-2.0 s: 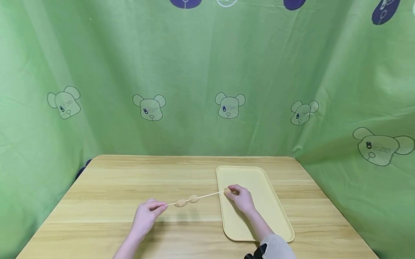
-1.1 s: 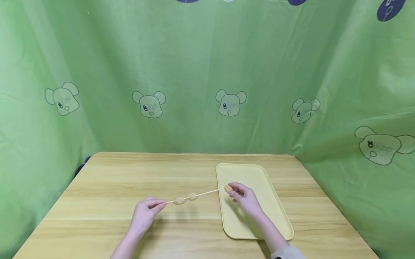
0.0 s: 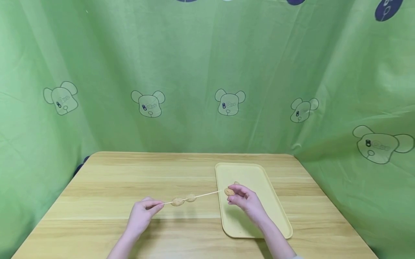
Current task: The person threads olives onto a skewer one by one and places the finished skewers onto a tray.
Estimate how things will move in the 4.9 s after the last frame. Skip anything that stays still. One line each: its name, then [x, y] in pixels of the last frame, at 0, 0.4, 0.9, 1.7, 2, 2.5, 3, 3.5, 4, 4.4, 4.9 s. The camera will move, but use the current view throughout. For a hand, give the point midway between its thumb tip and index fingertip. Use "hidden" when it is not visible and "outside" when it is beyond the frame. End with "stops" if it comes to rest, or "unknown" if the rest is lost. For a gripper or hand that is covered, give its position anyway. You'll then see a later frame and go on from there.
wooden skewer with olives: [191, 198] [191, 198] [192, 199] [195, 197] [197, 196] [199, 195] [199, 196] [201, 196] [202, 196] stops
left hand: [175, 203] [175, 203] [175, 203] [178, 200] [178, 199] [179, 198] [180, 200] [181, 200] [182, 200] stops

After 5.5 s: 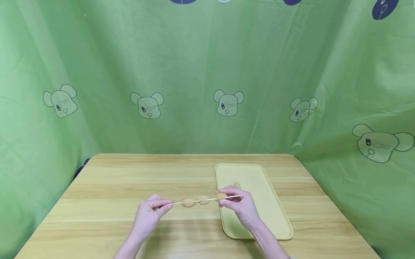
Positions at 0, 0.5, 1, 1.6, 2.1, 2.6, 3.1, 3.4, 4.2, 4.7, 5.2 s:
wooden skewer with olives: [204, 200] [204, 200] [205, 202] [203, 202] [203, 201] [197, 200] [197, 200] [196, 201] stops
tan olive: [222, 197] [220, 197] [220, 199] [217, 199] [216, 198] [210, 197] [210, 197] [209, 198] [206, 198] stops
right hand: [229, 196] [228, 196] [227, 198] [225, 199] [225, 196] [238, 190] [252, 182] [250, 181] [247, 182] [247, 184] [248, 186]

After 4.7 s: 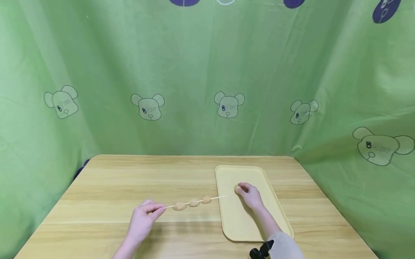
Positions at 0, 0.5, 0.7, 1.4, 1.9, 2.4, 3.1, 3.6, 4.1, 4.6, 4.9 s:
tan olive: [237, 189] [238, 189] [238, 191] [236, 195] [235, 197] [233, 197] [233, 195] [234, 197] stops
right hand: [248, 186] [248, 187] [248, 188] [247, 192] [246, 194] [242, 197] stops

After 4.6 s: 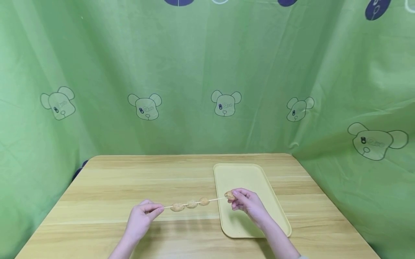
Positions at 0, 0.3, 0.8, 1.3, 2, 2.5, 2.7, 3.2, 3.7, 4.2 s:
tan olive: [230, 196] [229, 196] [227, 198] [226, 198] [224, 198] [225, 196] [224, 193] stops
right hand: [240, 192] [240, 192] [237, 194] [235, 195] [234, 195] [234, 192] stops

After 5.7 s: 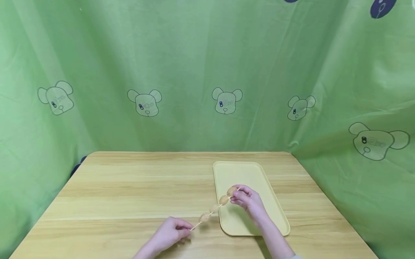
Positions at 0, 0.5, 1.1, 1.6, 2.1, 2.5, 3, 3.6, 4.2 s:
wooden skewer with olives: [215, 209] [222, 209] [227, 197] [229, 185] [235, 180] [235, 181] [234, 185] stops
tan olive: [224, 200] [230, 199] [232, 186] [233, 174] [236, 170] [234, 171] [232, 177] stops
tan olive: [231, 191] [236, 190] [236, 176] [235, 165] [237, 163] [234, 163] [231, 169] stops
left hand: [203, 230] [215, 236] [225, 225] [234, 211] [243, 205] [247, 203] [249, 205] [251, 205] [253, 205]
right hand: [242, 189] [246, 188] [258, 188] [280, 193] [292, 207] [293, 214] [297, 218] stops

